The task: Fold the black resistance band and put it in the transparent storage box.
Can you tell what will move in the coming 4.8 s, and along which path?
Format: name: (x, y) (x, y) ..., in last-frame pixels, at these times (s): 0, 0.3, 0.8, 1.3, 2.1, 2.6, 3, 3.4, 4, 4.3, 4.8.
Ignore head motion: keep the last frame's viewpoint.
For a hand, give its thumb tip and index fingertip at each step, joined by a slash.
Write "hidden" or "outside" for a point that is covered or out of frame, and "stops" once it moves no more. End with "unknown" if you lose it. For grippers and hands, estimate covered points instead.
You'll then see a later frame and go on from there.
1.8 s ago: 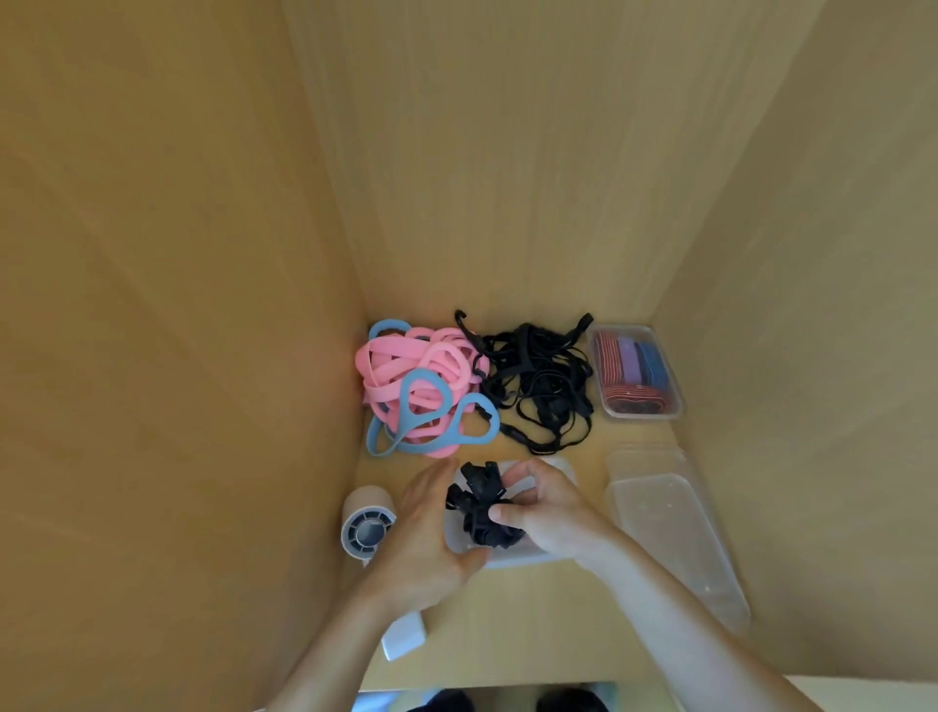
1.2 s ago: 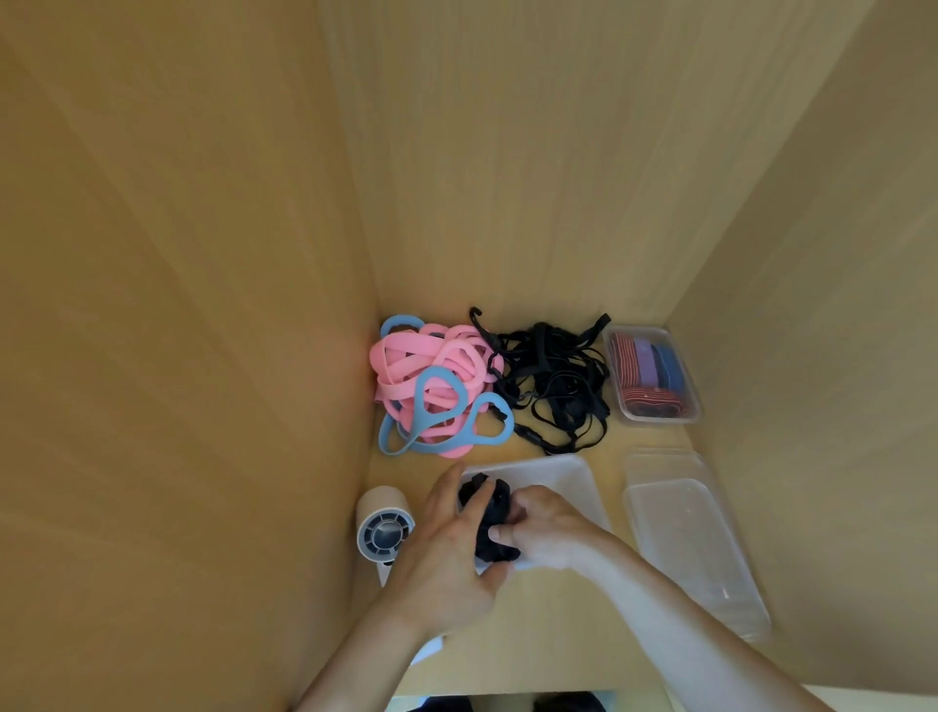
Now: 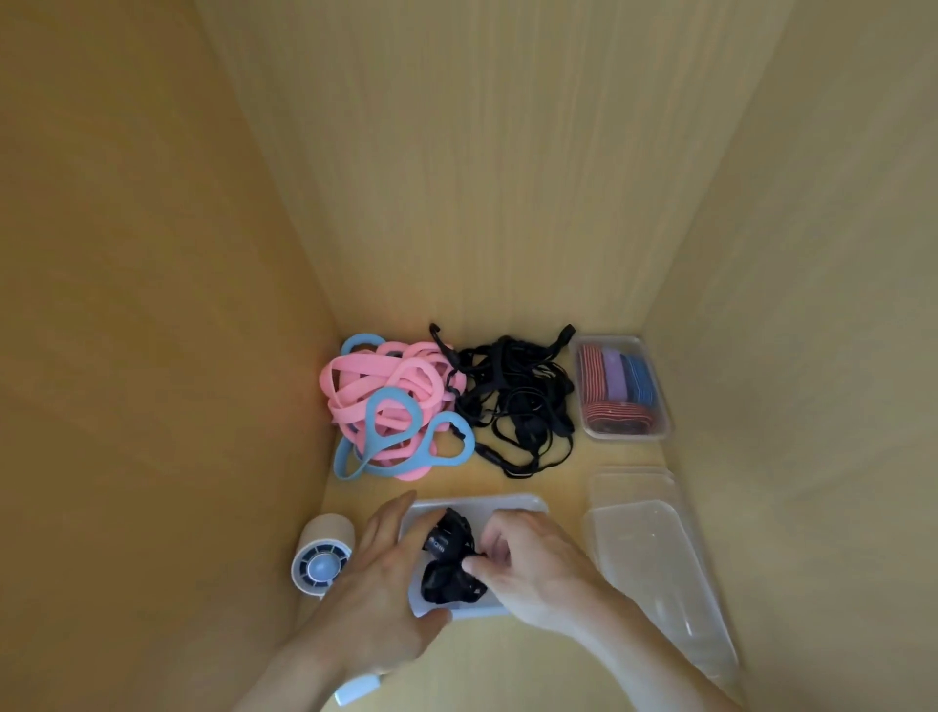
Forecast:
black strap bundle: (451, 559) (469, 547) (451, 561) (450, 557) (444, 529) (444, 529) (444, 529) (444, 529) (444, 529) hidden hidden
black strap with two hooks: (507, 373) (507, 373) (507, 373) (507, 373) (507, 373) (507, 373) (529, 365) (525, 373) (524, 347) (552, 298) (584, 241)
transparent storage box: (476, 555) (499, 554) (496, 541) (485, 543) (492, 519) (492, 519) (492, 519) (492, 519) (492, 519) (492, 519) hidden
left hand: (453, 609)/(447, 503) (467, 579)/(457, 488) (482, 625)/(464, 500) (483, 624)/(461, 495) (455, 478)/(455, 431) (447, 446)/(457, 427) (449, 405)/(461, 396) (467, 383)/(487, 348) (485, 301)/(496, 291) (521, 200)/(552, 191) (536, 240)/(541, 203)
right hand: (458, 561)/(483, 558) (506, 482)/(504, 490) (446, 564)/(454, 554) (438, 545)/(459, 547) (545, 398)/(551, 377) (553, 357)/(552, 367) (564, 326)/(557, 338) (571, 365)/(570, 369) (580, 353)/(580, 326) (538, 255)/(546, 223) (601, 100)/(581, 120)

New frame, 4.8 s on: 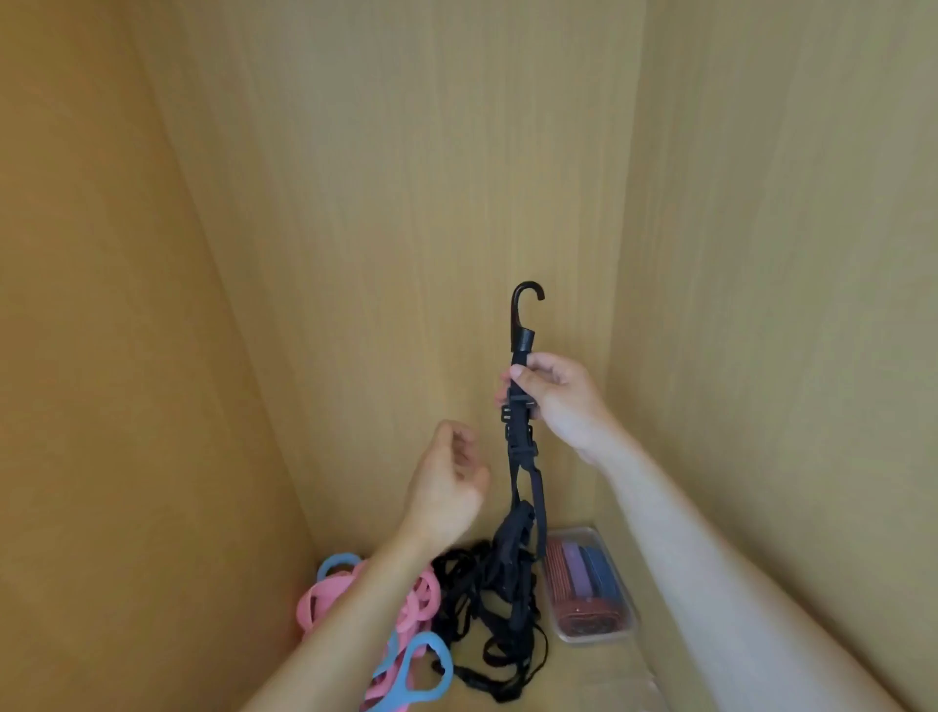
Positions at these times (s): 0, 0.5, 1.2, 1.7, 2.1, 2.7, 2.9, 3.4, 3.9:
black strap with two hooks: (523, 455) (535, 443) (554, 446) (575, 410) (554, 405) (538, 427) (540, 428) (553, 453) (547, 474)
tangled black cords: (491, 609) (490, 596) (463, 566) (446, 572) (455, 587) (475, 612) stops
left hand: (484, 463)/(483, 437) (510, 500)/(502, 490) (458, 409)/(454, 400) (401, 433)/(406, 428) (408, 479)/(436, 472) (513, 526)/(499, 542) (512, 537)/(510, 530) (506, 517)/(522, 514) (480, 477)/(493, 475)
right hand: (512, 371)/(502, 382) (525, 352)/(515, 363) (551, 363)/(550, 378) (593, 321)/(584, 336) (577, 310)/(568, 324) (543, 329)/(541, 341) (547, 332)/(546, 345) (542, 366)/(540, 386) (535, 389)/(533, 399)

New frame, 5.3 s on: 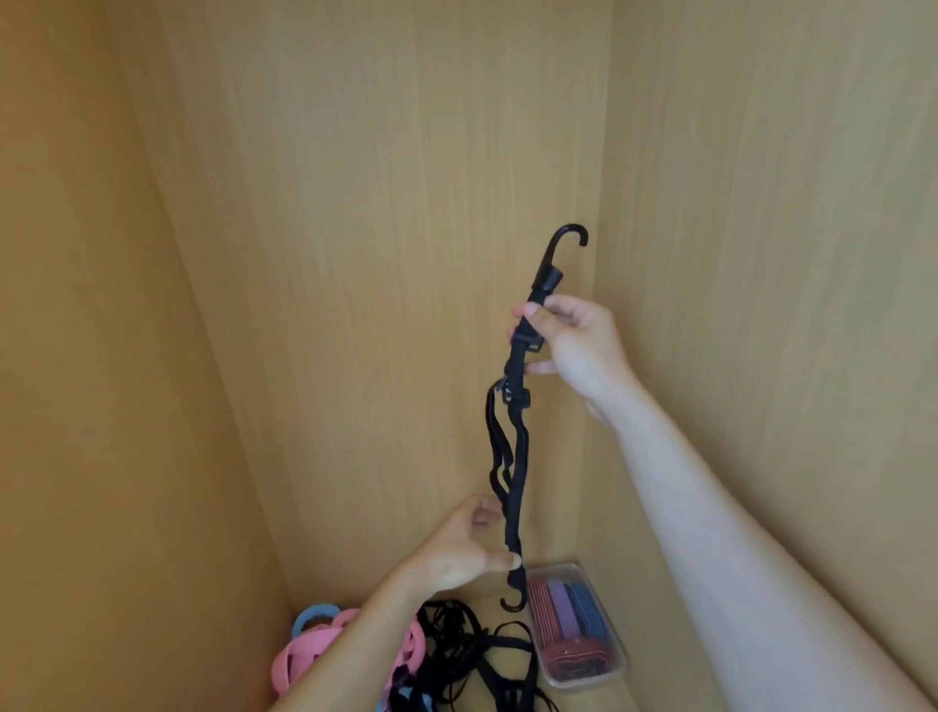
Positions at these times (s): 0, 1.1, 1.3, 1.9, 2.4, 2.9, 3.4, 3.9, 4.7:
black strap with two hooks: (513, 411) (546, 400) (550, 426) (561, 576) (523, 592) (510, 561) (517, 558) (513, 546) (500, 525)
left hand: (518, 566)/(502, 511) (458, 551)/(451, 546) (458, 528)/(472, 528) (455, 473)/(448, 467) (445, 448)/(464, 460) (483, 474)/(499, 461) (481, 465)/(500, 453) (505, 464)/(510, 450) (490, 473)/(488, 463)
right hand: (530, 312)/(517, 319) (573, 224)/(572, 227) (555, 273)/(551, 284) (560, 409)/(551, 400) (560, 440)/(535, 438) (502, 477)/(513, 462) (519, 464)/(517, 457) (504, 465)/(522, 475) (475, 527)/(498, 482)

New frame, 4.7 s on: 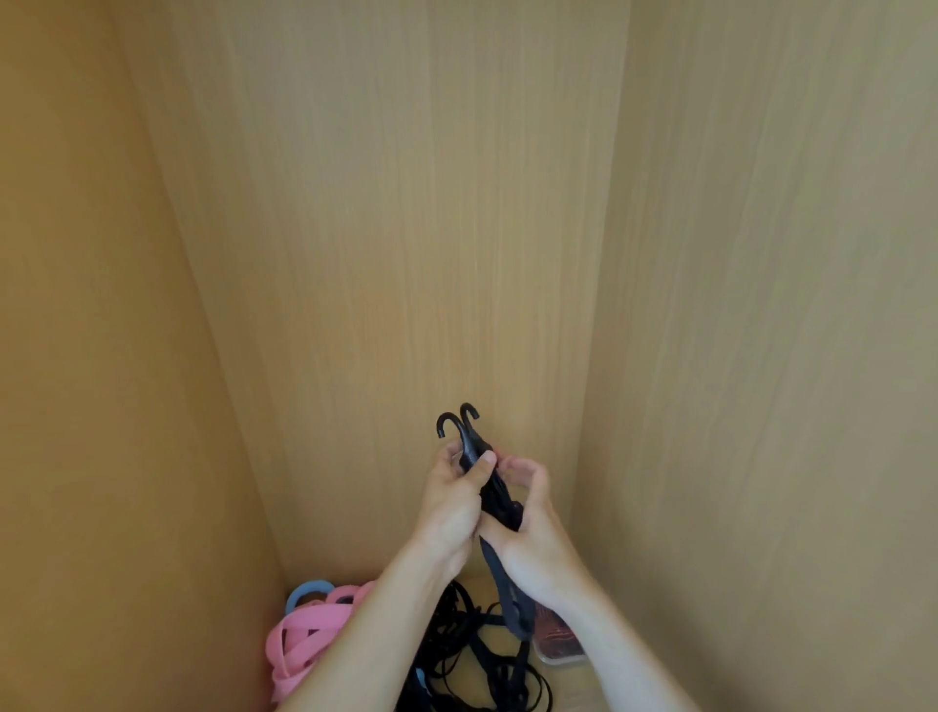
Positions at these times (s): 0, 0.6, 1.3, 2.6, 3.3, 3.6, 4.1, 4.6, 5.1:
black strap with two hooks: (498, 506) (498, 503) (498, 527) (489, 547) (498, 552) (467, 533) (481, 534) (501, 542) (509, 584)
left hand: (490, 456)/(487, 445) (471, 504)/(470, 512) (482, 521)/(483, 523) (484, 526)/(498, 517) (480, 552)/(489, 549) (460, 543)/(459, 528) (477, 549)/(499, 527) (487, 546)/(515, 540) (502, 586)/(521, 575)
right hand: (474, 508)/(498, 465) (512, 510)/(511, 532) (522, 557)/(522, 567) (523, 600)/(512, 591) (519, 554)/(514, 563) (483, 581)/(488, 528) (498, 563)/(494, 550) (492, 572)/(527, 565) (525, 609)/(504, 554)

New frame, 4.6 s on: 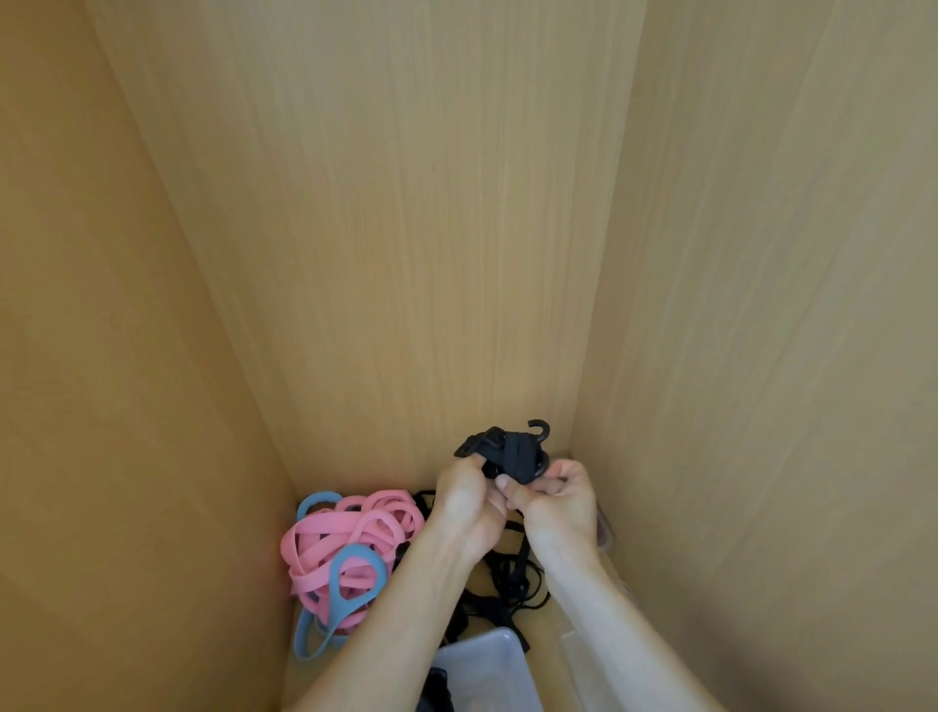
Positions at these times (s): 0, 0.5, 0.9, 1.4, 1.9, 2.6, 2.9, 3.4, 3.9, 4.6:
black strap with two hooks: (506, 452) (514, 490) (500, 542) (474, 647) (491, 672) (478, 707) (486, 708) (497, 699) (490, 709) (490, 709)
transparent storage box: (484, 677) (484, 677) (484, 677) (484, 677) (484, 677) outside outside outside outside outside
transparent plastic lid: (589, 675) (589, 675) (589, 675) (589, 675) (589, 675) (589, 675) (589, 675) (589, 675) (618, 702) (536, 667)
left hand: (492, 456)/(520, 450) (507, 492)/(525, 482) (507, 553)/(492, 511) (478, 648)/(469, 619) (462, 662)/(453, 624) outside/(452, 648) outside/(482, 678) outside/(480, 684) outside/(474, 693) outside/(440, 643)
right hand: (497, 480)/(532, 473) (529, 512)/(509, 463) (500, 563)/(494, 519) (486, 684)/(487, 644) outside/(512, 688) outside/(484, 701) outside/(494, 707) outside/(509, 694) outside outside

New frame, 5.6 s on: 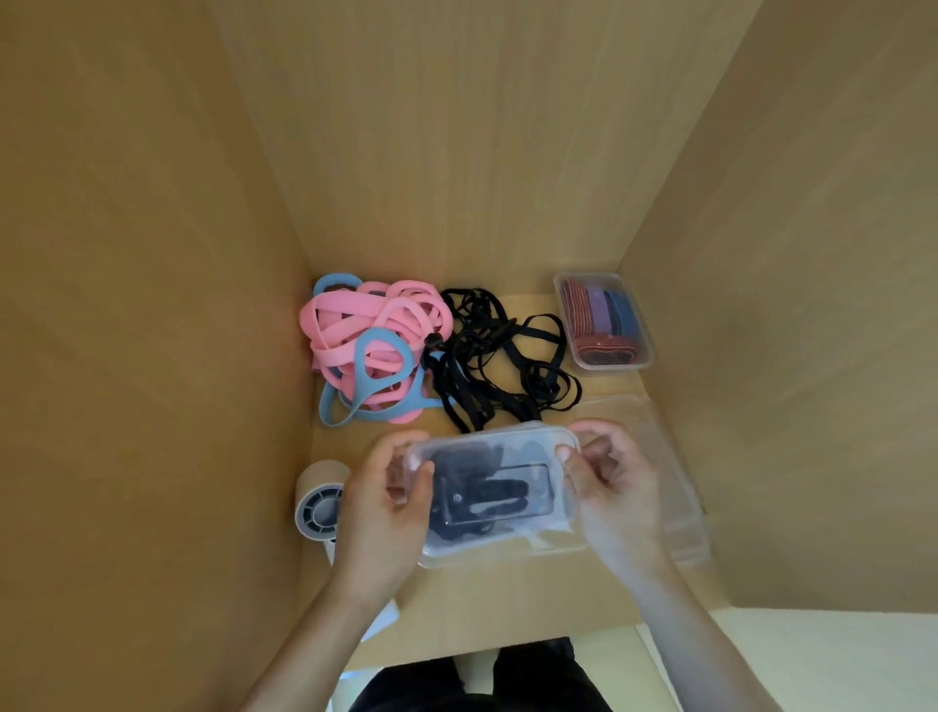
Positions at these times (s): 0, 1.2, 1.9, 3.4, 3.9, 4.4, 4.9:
black strap bundle: (457, 493) (457, 493) (457, 493) (526, 478) (537, 468) (536, 429) (527, 407)
black strap with two hooks: (510, 489) (510, 489) (510, 489) (551, 469) (562, 459) (569, 431) (559, 413)
transparent storage box: (491, 492) (488, 483) (486, 486) (529, 473) (538, 464) (538, 434) (530, 417)
transparent plastic lid: (494, 484) (487, 478) (486, 481) (527, 466) (535, 453) (535, 415) (528, 401)
left hand: (430, 465)/(428, 436) (470, 486)/(417, 418) (499, 511)/(447, 425) (546, 540)/(498, 408) (550, 522)/(512, 390) (556, 470)/(473, 361) (547, 454)/(477, 368)
right hand: (560, 451)/(566, 434) (543, 438)/(531, 411) (521, 439)/(523, 408) (586, 442)/(569, 407) (591, 421)/(583, 402) (613, 403)/(595, 377) (579, 409)/(572, 373)

